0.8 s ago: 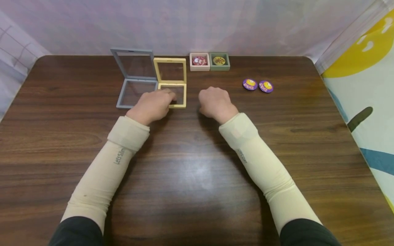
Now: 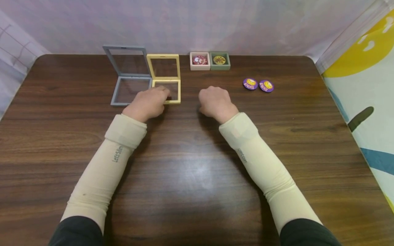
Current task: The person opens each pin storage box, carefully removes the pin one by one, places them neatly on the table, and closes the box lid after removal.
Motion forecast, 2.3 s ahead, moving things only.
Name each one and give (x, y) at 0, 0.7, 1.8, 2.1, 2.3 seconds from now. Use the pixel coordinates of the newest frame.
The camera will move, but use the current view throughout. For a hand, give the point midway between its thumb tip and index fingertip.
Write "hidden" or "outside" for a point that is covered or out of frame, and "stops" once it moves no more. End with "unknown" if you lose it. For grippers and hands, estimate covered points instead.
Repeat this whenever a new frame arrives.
left hand: (165, 100) (164, 99) (188, 117) (189, 125) (189, 126)
right hand: (202, 108) (202, 108) (202, 104) (201, 85) (202, 72)

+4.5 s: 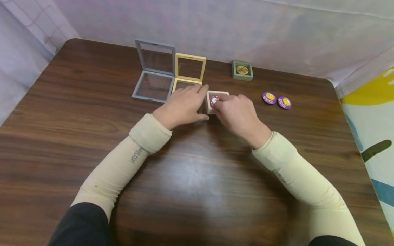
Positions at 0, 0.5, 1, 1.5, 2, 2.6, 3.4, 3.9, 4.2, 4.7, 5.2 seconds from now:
pink frame storage box: (217, 103) (213, 103) (217, 102) (216, 101) (214, 107) (213, 108) (214, 110) (214, 105) (219, 98) (209, 97) (211, 96)
red round pin badge: (216, 101) (212, 102) (217, 101) (215, 101) (214, 106) (210, 108) hidden hidden hidden hidden hidden
left hand: (207, 102) (208, 103) (211, 100) (210, 100) (210, 105) (210, 114) (211, 116) (210, 109) (212, 99) (211, 91) (214, 97)
right hand: (214, 111) (210, 114) (217, 105) (220, 102) (217, 108) (212, 102) (210, 106) (213, 98) (217, 93) (213, 93) (215, 86)

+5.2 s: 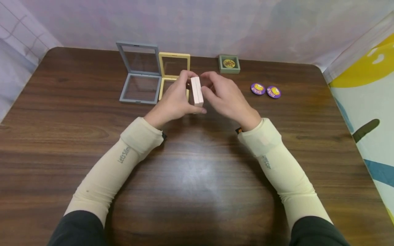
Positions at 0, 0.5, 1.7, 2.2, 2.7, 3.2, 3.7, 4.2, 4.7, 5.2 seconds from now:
pink frame storage box: (196, 92) (198, 93) (203, 98) (203, 101) (204, 103) (203, 103) (197, 99) (186, 98) (187, 101) (192, 89)
left hand: (200, 94) (202, 96) (207, 101) (206, 101) (207, 100) (205, 92) (200, 84) (192, 81) (188, 86) (187, 76)
right hand: (200, 82) (198, 86) (200, 98) (201, 103) (202, 102) (200, 96) (201, 95) (199, 114) (192, 106) (198, 100)

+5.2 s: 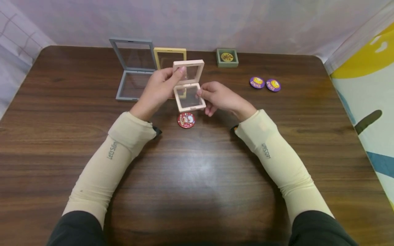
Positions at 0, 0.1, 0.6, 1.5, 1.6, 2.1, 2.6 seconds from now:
pink frame storage box: (188, 85) (188, 85) (189, 76) (185, 71) stops
red round pin badge: (187, 120) (187, 120) (187, 120) (185, 120) (186, 121) (191, 118) (215, 98)
right hand: (195, 96) (195, 96) (196, 89) (184, 123) (185, 123) (192, 122) (214, 100)

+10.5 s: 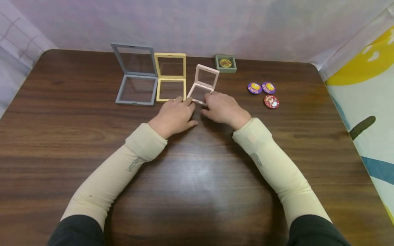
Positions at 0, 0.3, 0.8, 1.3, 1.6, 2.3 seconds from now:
pink frame storage box: (204, 85) (200, 82) (199, 81) stops
right hand: (203, 109) (204, 109) (203, 108) (200, 104) (202, 108) (201, 101)

